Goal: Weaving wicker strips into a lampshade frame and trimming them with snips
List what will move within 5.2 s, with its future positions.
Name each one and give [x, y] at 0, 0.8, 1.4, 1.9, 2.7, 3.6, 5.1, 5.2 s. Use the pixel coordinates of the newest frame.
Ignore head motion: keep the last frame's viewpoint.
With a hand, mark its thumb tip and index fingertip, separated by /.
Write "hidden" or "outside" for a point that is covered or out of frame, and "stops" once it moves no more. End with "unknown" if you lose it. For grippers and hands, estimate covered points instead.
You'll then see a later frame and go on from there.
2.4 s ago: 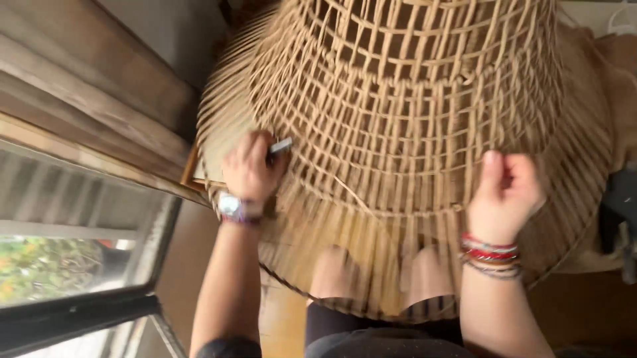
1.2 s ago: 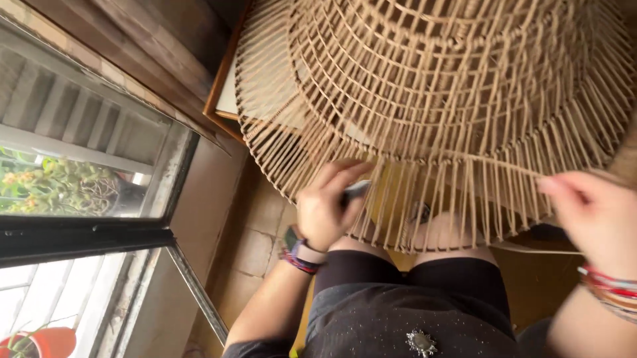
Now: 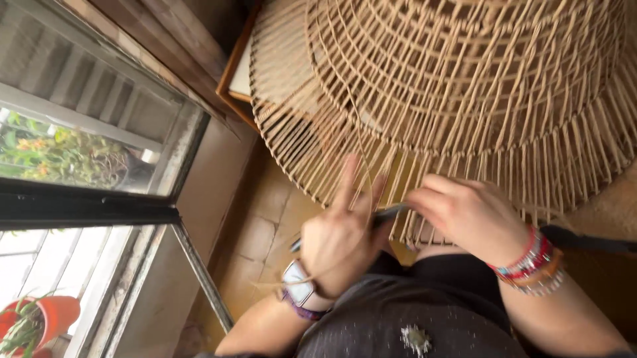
yellow and black pliers: [376, 217] [378, 180] [345, 163] [393, 153] [392, 167] [397, 160] [481, 209] [471, 199]
long wicker strip: [368, 189] [363, 246] [348, 115] [301, 151] [339, 86] [306, 196] [316, 122] [315, 120]
left hand: [397, 213]/[384, 170] [402, 182]/[397, 180] [348, 119]/[355, 125] [325, 83]/[324, 80] [336, 84]/[332, 75] [374, 127]/[362, 80] [378, 146]/[412, 125] [416, 150]/[412, 144]
right hand: [423, 207]/[420, 203] [433, 179]/[432, 172] [350, 204]/[359, 160] [386, 193]/[371, 182] [392, 198]/[397, 189] [403, 188]/[397, 188] [491, 231]/[494, 229] [476, 223]/[469, 218]

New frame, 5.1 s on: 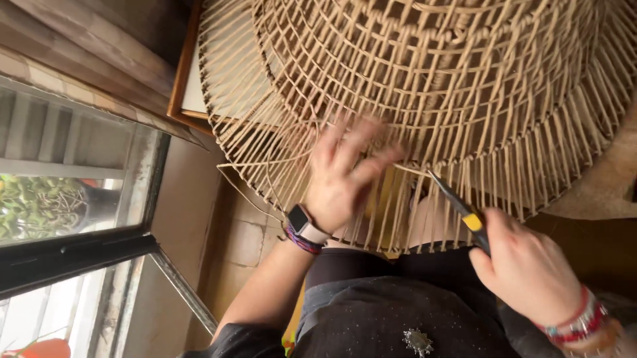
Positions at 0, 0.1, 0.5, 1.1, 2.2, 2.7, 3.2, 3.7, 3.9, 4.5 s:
yellow and black pliers: [471, 220] [460, 210] [422, 187] [480, 192] [504, 201] [475, 183] [529, 179] [472, 219] [381, 189] [378, 172]
long wicker strip: [284, 159] [282, 160] [270, 162] [289, 161] [299, 157] [292, 157] [290, 161] [172, 189] [163, 201] [456, 150]
left hand: [357, 169]/[392, 148] [399, 176]/[393, 166] [372, 144]/[363, 143] [387, 166]/[387, 123] [404, 159]/[422, 142] [436, 158]/[421, 153] [408, 173]/[416, 159] [479, 217]/[483, 192] [401, 189]/[405, 174] [400, 177]/[380, 171]
right hand: [483, 243]/[486, 241] [467, 237]/[460, 231] [435, 220]/[409, 216] [488, 210]/[490, 208] [519, 222]/[519, 218] [492, 201]/[470, 212] [550, 187]/[552, 183] [481, 234]/[483, 208] [458, 203]/[473, 172] [501, 164]/[508, 160]

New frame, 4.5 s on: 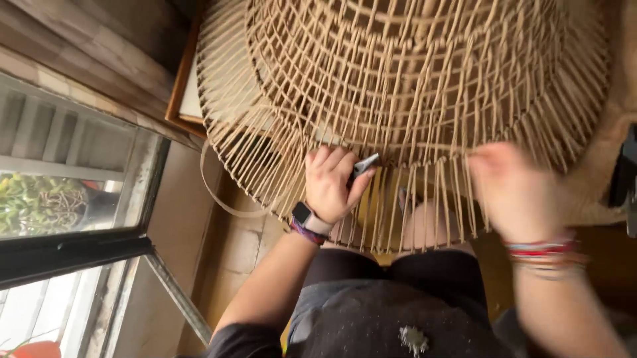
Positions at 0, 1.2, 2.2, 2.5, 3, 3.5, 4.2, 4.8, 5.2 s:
yellow and black pliers: [354, 172] [361, 171] [309, 191] [259, 174] [309, 178] [327, 176] [331, 177] [308, 159] [310, 154]
long wicker strip: [418, 147] [478, 151] [424, 146] [407, 147] [450, 155] [471, 158] [441, 158] [487, 170] [487, 170]
left hand: [373, 176]/[357, 171] [379, 173]/[359, 169] [315, 167]/[316, 168] [276, 130]/[290, 124] [311, 171]/[321, 135] [328, 168]/[335, 151] [335, 174]/[340, 140] [317, 149]/[308, 139] [323, 137]/[311, 137]
right hand: [471, 167]/[478, 163] [491, 160]/[493, 162] [437, 155]/[441, 158] [417, 153]/[444, 168] [483, 167]/[497, 172] [488, 159]/[494, 159] [450, 150]/[489, 176] [532, 101]/[545, 91] [542, 73]/[546, 85]

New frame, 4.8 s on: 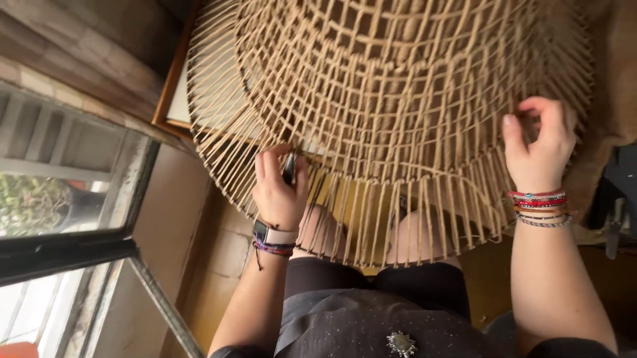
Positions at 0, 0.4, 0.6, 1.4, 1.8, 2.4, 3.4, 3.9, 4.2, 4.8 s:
woven wicker lampshade: [390, 94] [397, 81] [396, 73] [401, 65] [378, 84] [381, 100] stops
yellow and black pliers: [290, 169] [292, 163] [295, 166] [247, 116] [236, 81] [243, 175] [278, 230] [300, 235] [300, 222] [313, 222]
long wicker strip: [468, 187] [468, 187] [468, 187] [468, 187] [468, 187] [468, 187] [303, 204] [339, 217] [343, 210] [199, 180]
left hand: [299, 159]/[291, 149] [306, 147]/[295, 146] [307, 146]/[294, 145] [256, 98]/[252, 97] [245, 71]/[243, 64] [250, 162]/[255, 157] [292, 233]/[291, 218] [301, 235]/[302, 210] [313, 229]/[308, 222] [297, 177]/[309, 173]
right hand: [513, 118]/[526, 109] [524, 90]/[528, 102] [524, 85]/[532, 105] [523, 94]/[515, 135] [423, 151]/[426, 166] [410, 165]/[413, 173] [402, 234]/[402, 227] [363, 233]/[365, 225] [376, 223]/[376, 218] [324, 262]/[315, 236]

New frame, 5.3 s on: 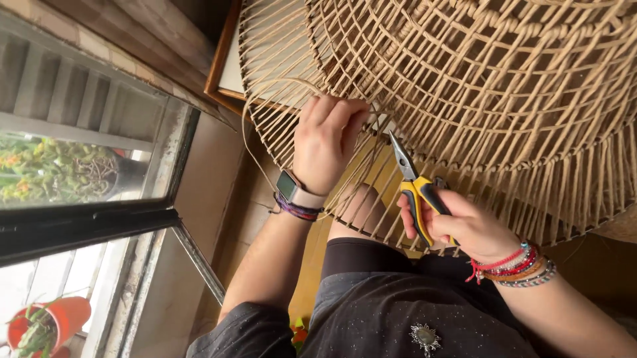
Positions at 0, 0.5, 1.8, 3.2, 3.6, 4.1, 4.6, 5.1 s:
yellow and black pliers: [416, 186] [411, 171] [433, 186] [547, 229] [491, 204] [497, 189] [521, 202] [515, 187]
long wicker strip: [257, 94] [264, 77] [281, 108] [291, 124] [293, 127] [295, 126] [299, 126] [305, 123]
left hand: [367, 113]/[367, 109] [374, 105]/[369, 101] [406, 138]/[391, 130] [411, 176]/[450, 127] [439, 162]/[428, 158] [470, 175]/[450, 125] [464, 157]/[452, 155] [490, 175]/[470, 135]
right hand: [434, 235]/[406, 216] [420, 212]/[391, 196] [451, 223]/[426, 215] [563, 252]/[567, 235] [507, 231]/[481, 217] [525, 207]/[518, 196] [534, 232]/[506, 213] [536, 205]/[533, 202]

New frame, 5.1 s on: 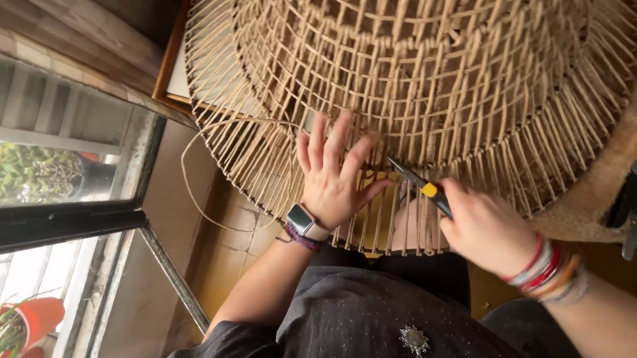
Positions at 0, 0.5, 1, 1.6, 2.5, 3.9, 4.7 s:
yellow and black pliers: [428, 190] [452, 205] [452, 186] [560, 218] [343, 186] [340, 189] [249, 155]
long wicker strip: [204, 129] [206, 133] [203, 132] [196, 160] [464, 162] [404, 156] [400, 153]
left hand: [393, 178]/[371, 141] [399, 166]/[387, 164] [399, 173]/[385, 163] [387, 204]/[388, 189] [351, 178]/[356, 163] [354, 180]/[352, 171] [269, 134]/[270, 128]
right hand: [445, 208]/[444, 205] [462, 234]/[441, 214] [473, 211]/[460, 207] [541, 238]/[547, 222] [503, 168]/[508, 183] [428, 162]/[433, 164] [410, 157]/[440, 182]

